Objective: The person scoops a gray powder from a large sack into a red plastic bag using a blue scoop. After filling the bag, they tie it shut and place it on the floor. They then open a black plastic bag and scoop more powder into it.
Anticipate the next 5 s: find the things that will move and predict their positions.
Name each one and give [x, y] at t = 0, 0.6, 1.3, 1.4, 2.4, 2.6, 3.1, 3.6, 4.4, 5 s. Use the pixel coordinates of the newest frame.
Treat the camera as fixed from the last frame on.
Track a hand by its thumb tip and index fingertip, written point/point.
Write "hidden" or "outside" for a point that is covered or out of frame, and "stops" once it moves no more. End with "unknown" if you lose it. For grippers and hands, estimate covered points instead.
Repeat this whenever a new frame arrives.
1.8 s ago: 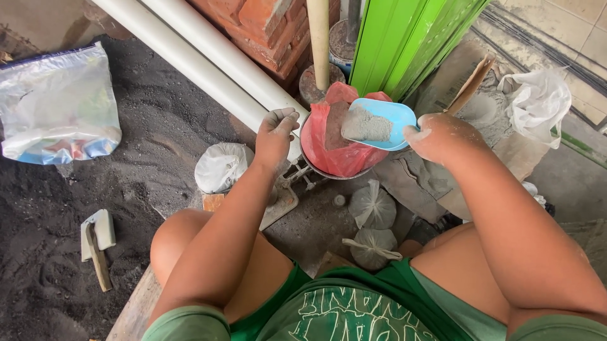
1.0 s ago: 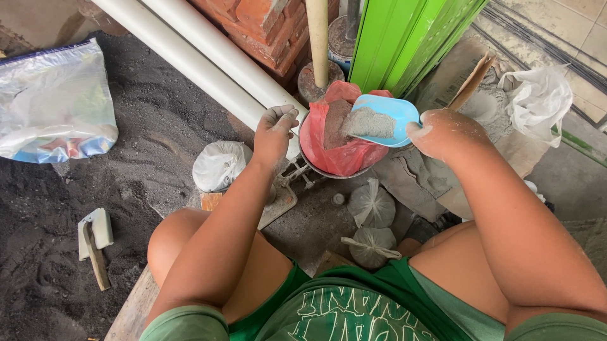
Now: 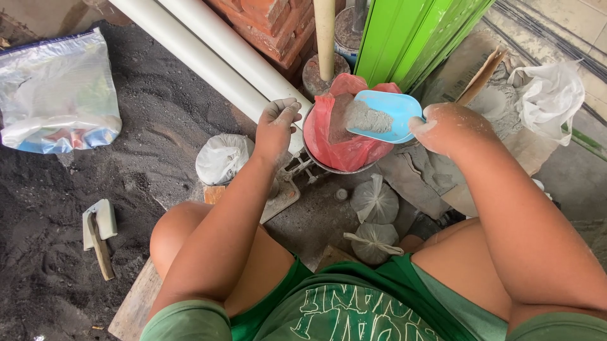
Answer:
blue plastic scoop: [385, 116] [386, 111] [388, 109] [395, 104] [370, 120] [375, 115] [403, 101] [399, 107] [529, 135] [459, 81]
left hand: [296, 105]/[294, 103] [293, 106]/[291, 103] [293, 104]/[292, 102] [292, 103]/[292, 101] [297, 106]/[298, 105] [295, 105]/[296, 104] [287, 98]/[288, 97] [289, 107]/[288, 112] [279, 112]/[280, 114] [286, 113]/[287, 114]
right hand: [414, 121]/[431, 131] [416, 117]/[433, 128] [421, 116]/[438, 132] [431, 111]/[452, 131] [394, 129]/[407, 138] [405, 125]/[416, 134] [442, 109]/[464, 127] [431, 113]/[450, 128] [539, 148]/[565, 159] [485, 104]/[505, 125]

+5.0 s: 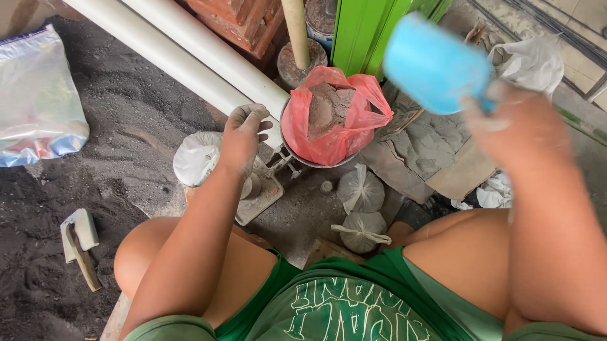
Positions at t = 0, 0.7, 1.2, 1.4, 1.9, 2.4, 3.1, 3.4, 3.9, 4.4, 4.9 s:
blue plastic scoop: [439, 66] [346, 108] [351, 109] [358, 105] [393, 89] [508, 87] [523, 97] [526, 46] [452, 71] [434, 95] [363, 106]
left hand: [260, 111]/[262, 112] [302, 116]/[281, 106] [295, 113]/[279, 105] [282, 108]/[273, 103] [266, 113]/[259, 119] [231, 186]/[229, 186] [228, 185]/[226, 182] [230, 186]/[226, 183] [229, 185]/[227, 187] [228, 185]/[228, 187] [242, 180]/[229, 176]
right hand: [466, 91]/[487, 110] [368, 121]/[383, 118] [373, 119]/[389, 124] [383, 114]/[399, 117] [435, 103]/[443, 120] [540, 109]/[552, 126] [530, 123]/[560, 116] [542, 74]/[562, 83] [485, 105]/[506, 124] [467, 116]/[490, 134] [388, 128]/[408, 126]

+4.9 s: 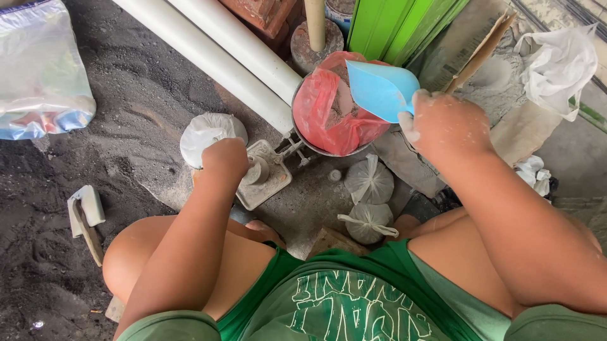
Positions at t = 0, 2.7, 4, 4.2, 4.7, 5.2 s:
blue plastic scoop: [383, 90] [570, 69] [367, 100] [366, 100] [364, 102] [362, 104]
left hand: [251, 163]/[237, 158] [248, 162]/[236, 160] [243, 161]/[239, 156] [241, 161]/[238, 157] [239, 154]/[240, 154] [250, 157]/[242, 153]
right hand: [408, 116]/[429, 114] [583, 104]/[566, 85] [391, 118]/[404, 117] [391, 117]/[404, 122] [384, 121]/[398, 125] [378, 121]/[389, 123]

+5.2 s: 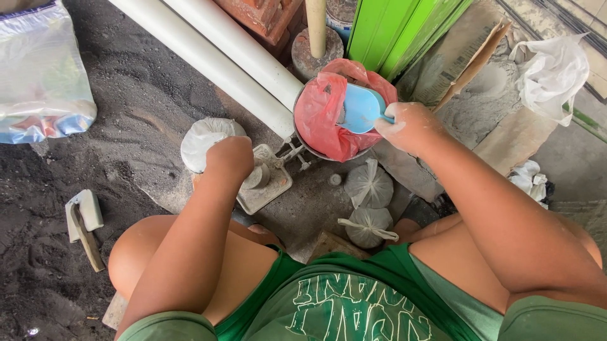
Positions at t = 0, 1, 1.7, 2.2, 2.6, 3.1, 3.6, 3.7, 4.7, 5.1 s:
blue plastic scoop: [361, 108] [399, 95] [399, 95] [398, 95] [400, 97] [400, 99] [397, 99] [401, 95] [518, 125] [475, 124]
left hand: [251, 160]/[243, 156] [253, 165]/[240, 160] [241, 166]/[239, 160] [239, 164]/[239, 161] [251, 161]/[240, 160] [236, 165]/[239, 164] [249, 164]/[240, 161] [247, 167]/[240, 162] [278, 132]/[261, 123] [284, 129]/[270, 118]
right hand: [377, 124]/[388, 127] [438, 112]/[447, 126] [440, 111]/[450, 126] [437, 110]/[451, 126] [441, 112]/[456, 127] [439, 112]/[450, 128] [435, 113]/[450, 127] [437, 111]/[452, 127] [543, 137]/[539, 147] [495, 129]/[511, 122]

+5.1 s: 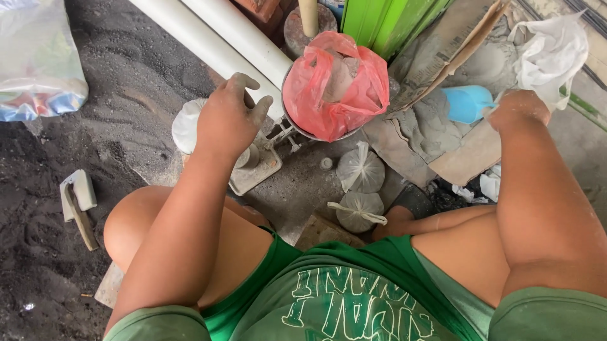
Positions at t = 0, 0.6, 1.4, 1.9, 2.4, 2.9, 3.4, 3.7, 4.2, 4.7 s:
blue plastic scoop: [467, 103] [470, 81] stops
red plastic bag: [335, 87] [335, 87] [329, 84] [336, 88] [339, 92] [338, 83] [340, 67] [338, 76] [328, 93] [325, 99]
left hand: [267, 102]/[253, 91] [323, 94]/[299, 79] [278, 48]/[270, 48] [279, 82]/[277, 72] [298, 121]/[281, 120] [314, 77]/[309, 92] [310, 51]/[293, 66] [306, 58]/[289, 73] [294, 91]/[283, 98] [329, 94]/[331, 93]
right hand: [490, 112]/[508, 105] [411, 74]/[428, 77] [390, 41]/[387, 35] [392, 60]/[401, 63] [417, 97]/[418, 98] [380, 42]/[385, 43] [413, 17]/[406, 28] [387, 39]/[391, 40] [385, 104]/[390, 106] [336, 93]/[328, 95]

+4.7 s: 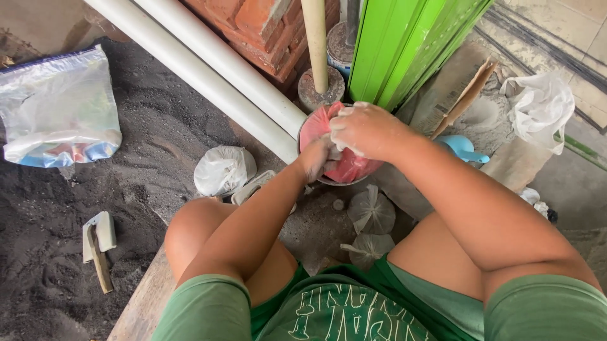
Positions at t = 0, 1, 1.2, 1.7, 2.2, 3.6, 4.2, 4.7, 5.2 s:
left hand: [340, 140]/[342, 139] [331, 135]/[336, 138] [337, 141]/[342, 141] [338, 141]/[340, 155] [324, 140]/[331, 155] [339, 126]/[335, 136] [324, 143]/[314, 158] [315, 148]/[307, 152] [344, 110]/[335, 117]
right hand: [347, 141]/[340, 143] [353, 151]/[353, 154] [335, 142]/[335, 147] [323, 144]/[323, 148] [328, 145]/[325, 129] [349, 121]/[351, 122] [370, 128]/[373, 129] [368, 118]/[373, 120] [363, 94]/[364, 103]

